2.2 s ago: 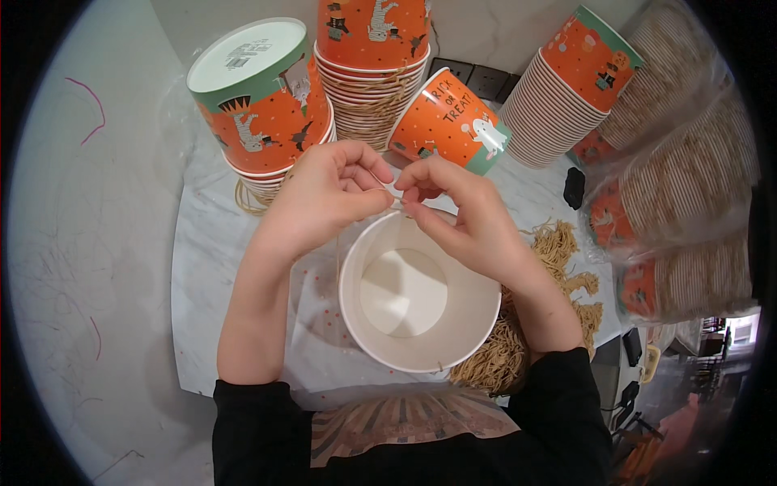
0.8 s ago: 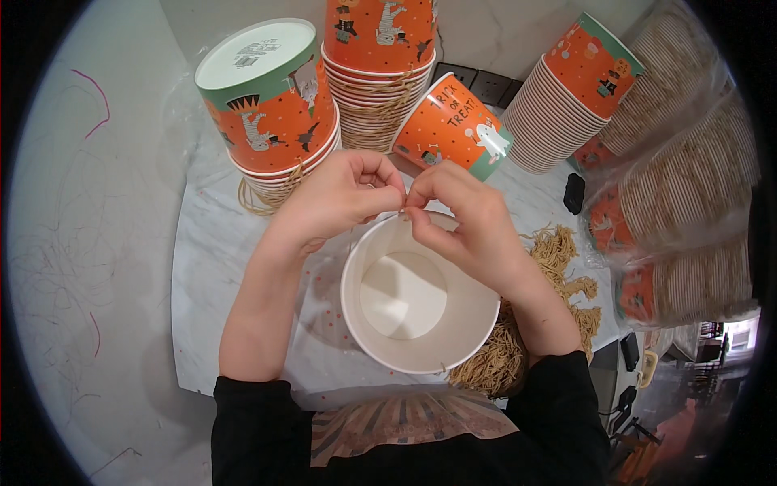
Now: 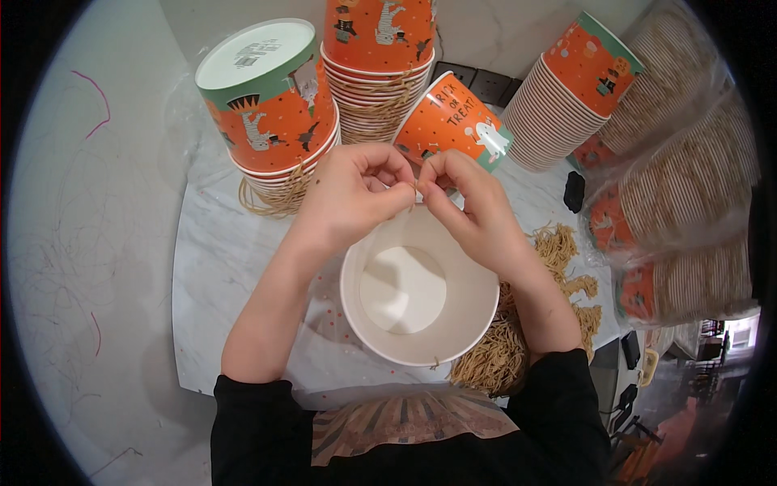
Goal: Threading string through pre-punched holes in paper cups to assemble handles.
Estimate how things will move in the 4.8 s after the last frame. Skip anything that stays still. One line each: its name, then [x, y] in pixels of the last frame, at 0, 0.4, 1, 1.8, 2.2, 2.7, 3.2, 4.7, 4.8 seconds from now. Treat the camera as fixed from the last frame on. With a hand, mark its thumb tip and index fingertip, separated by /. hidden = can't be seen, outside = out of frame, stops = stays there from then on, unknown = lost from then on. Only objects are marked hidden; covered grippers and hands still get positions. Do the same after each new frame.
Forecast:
left hand: [406, 193]/[405, 188] [409, 189]/[407, 183] [406, 187]/[400, 179] [403, 180]/[401, 181] [397, 181]/[395, 181] [402, 179]/[397, 181] [413, 178]/[408, 172] [398, 193]/[402, 193] [397, 197]/[401, 198]

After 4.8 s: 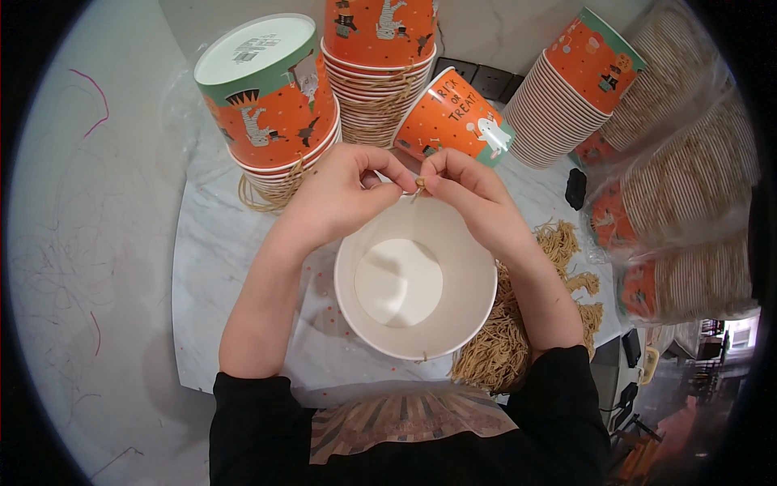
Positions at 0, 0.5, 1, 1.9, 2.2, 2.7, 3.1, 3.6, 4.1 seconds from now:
tan twine string: [419, 186] [414, 193] [414, 194] [411, 189] [410, 195] [403, 196] [397, 192] [407, 201] [391, 203]
left hand: [400, 192]/[404, 194] [410, 192]/[402, 192] [412, 188]/[402, 194] [400, 193]/[396, 188] [407, 186]/[398, 186] [399, 186]/[393, 186] [385, 176]/[379, 181] [400, 197]/[401, 188] [374, 202]/[371, 201]
right hand: [427, 183]/[424, 185] [422, 193]/[426, 185] [423, 192]/[426, 186] [423, 191]/[427, 186] [419, 196]/[425, 187] [412, 209]/[421, 195] [418, 202]/[425, 195] [419, 205]/[426, 198] [417, 211]/[420, 203]

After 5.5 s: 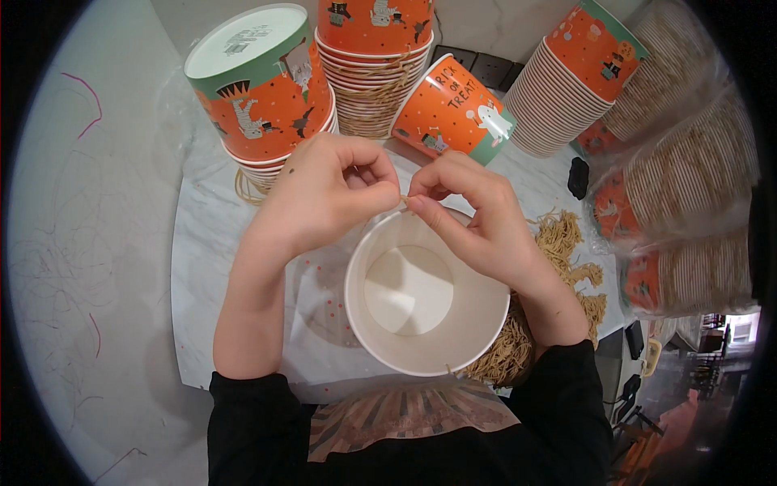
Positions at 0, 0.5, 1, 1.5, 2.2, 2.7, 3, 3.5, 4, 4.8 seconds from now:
orange Halloween paper cup: [425, 290] [427, 290] [436, 302] [435, 298] [430, 298] [425, 306] [424, 309] [421, 320] [414, 301] [417, 238]
tan twine string: [403, 199] [403, 185] [420, 191] [403, 201] [379, 199] [374, 202] [375, 195] [368, 204] [367, 197] [325, 222]
left hand: [386, 197]/[384, 201] [386, 180]/[384, 182] [413, 176]/[412, 179] [399, 195]/[404, 170] [353, 183]/[340, 176] [359, 182]/[349, 179] [356, 178]/[350, 175] [345, 185]/[341, 182] [327, 189]/[329, 186] [312, 217]/[334, 166]
right hand: [419, 203]/[423, 196] [421, 193]/[426, 186] [422, 182]/[427, 187] [419, 199]/[415, 203] [423, 202]/[420, 209] [413, 205]/[411, 218] [409, 207]/[410, 221] [414, 229]/[422, 241] [471, 238]/[453, 230] [476, 162]/[467, 117]

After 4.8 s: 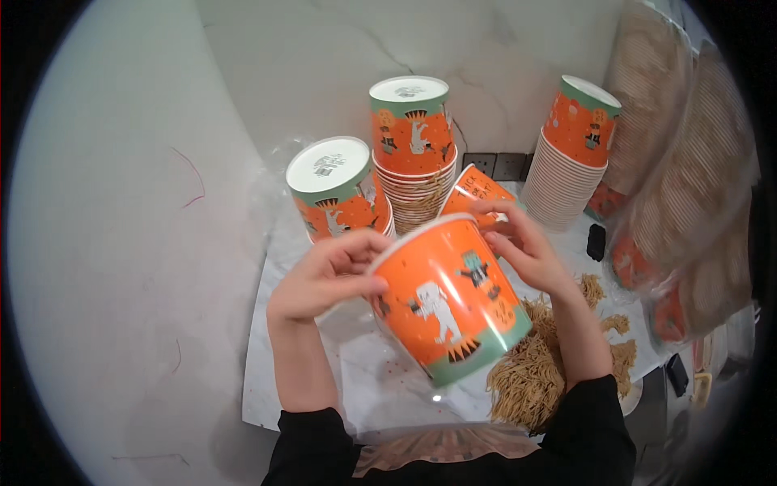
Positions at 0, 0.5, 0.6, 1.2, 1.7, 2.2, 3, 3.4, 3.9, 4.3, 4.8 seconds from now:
orange Halloween paper cup: [449, 300] [317, 210] [305, 171] [330, 182] [342, 191] stops
orange Halloween paper cup: [478, 197] [478, 197] [478, 197] [478, 197] [479, 211] [489, 217] [451, 262] [446, 278] stops
tan twine string: [389, 292] [362, 303] [295, 267] hidden hidden hidden hidden hidden hidden hidden hidden
tan twine string: hidden hidden hidden hidden hidden hidden hidden hidden [528, 287] [510, 283] [423, 276]
left hand: [382, 284]/[395, 255] [257, 208]/[274, 183] [230, 194]/[274, 178] [301, 209]/[291, 194] [324, 233]/[301, 211] [330, 230]/[292, 217] [443, 331]/[453, 296] [434, 349]/[455, 311] [460, 337]/[464, 291] [463, 288]/[454, 241] [322, 215]/[342, 202]
right hand: [489, 246]/[480, 215] [376, 273]/[368, 123] [344, 231]/[358, 92] [326, 209]/[375, 135] [445, 219]/[440, 199] [493, 228]/[498, 214] [520, 272]/[527, 247] [520, 310]/[517, 300] [508, 272]/[512, 267] [462, 249]/[471, 244] [375, 213]/[392, 223]

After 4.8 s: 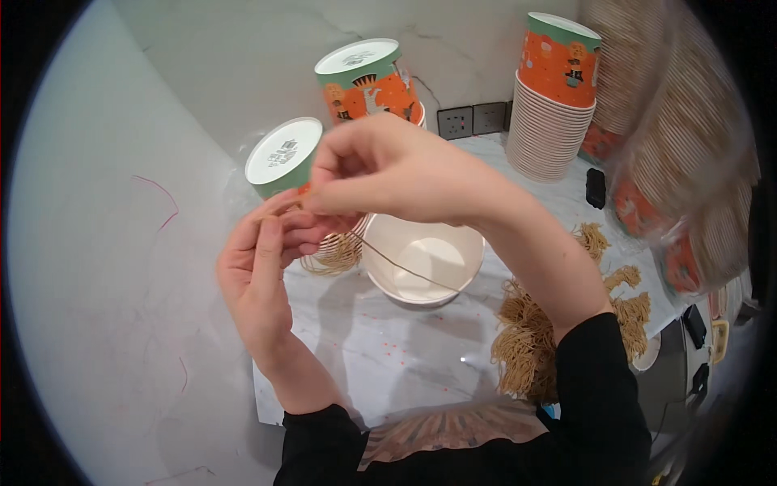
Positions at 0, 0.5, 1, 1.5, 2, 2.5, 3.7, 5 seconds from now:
orange Halloween paper cup: [422, 256] [422, 256] [422, 256] [422, 256] [422, 256] [421, 244] [411, 215] [395, 255]
tan twine string: [388, 260] [413, 261] [433, 250] [424, 239] [427, 240] [511, 213] [474, 300] [464, 309]
left hand: [270, 214]/[292, 193] [363, 242]/[353, 213] [409, 250]/[403, 231] [406, 248]/[399, 234] [399, 245]/[388, 244] [429, 322]/[448, 282] [433, 255]/[418, 211] [397, 236]/[401, 223]
right hand: [315, 203]/[340, 209] [400, 218]/[407, 216] [423, 261]/[415, 229] [431, 245]/[426, 233] [433, 253]/[433, 238] [471, 203]/[467, 195] [450, 219]/[448, 208] [423, 236]/[420, 227]

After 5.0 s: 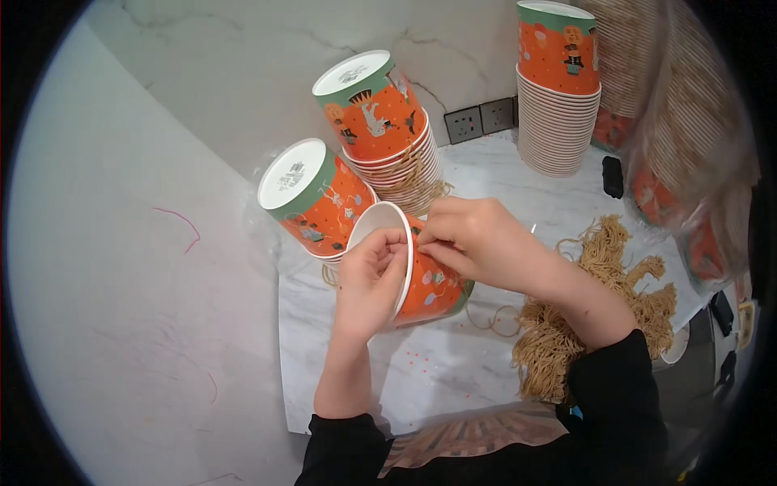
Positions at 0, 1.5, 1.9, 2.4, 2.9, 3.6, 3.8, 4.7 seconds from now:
orange Halloween paper cup: [410, 267] [457, 277] [458, 314] [468, 314] [500, 303] [475, 314] stops
tan twine string: [480, 318] [422, 231] [417, 251] [420, 252] [422, 226] [434, 249] [445, 247] [436, 247]
left hand: [409, 249]/[412, 236] [402, 250]/[400, 252] [405, 244]/[404, 247] [403, 228]/[428, 232] [411, 233]/[419, 202] [417, 235]/[407, 195] [423, 228]/[422, 204] [406, 226]/[402, 211]
right hand: [433, 249]/[429, 239] [441, 218]/[431, 219] [424, 260]/[424, 246] [437, 254]/[435, 247] [445, 251]/[439, 249] [446, 255]/[445, 251] [449, 245]/[449, 242] [440, 244]/[441, 247]

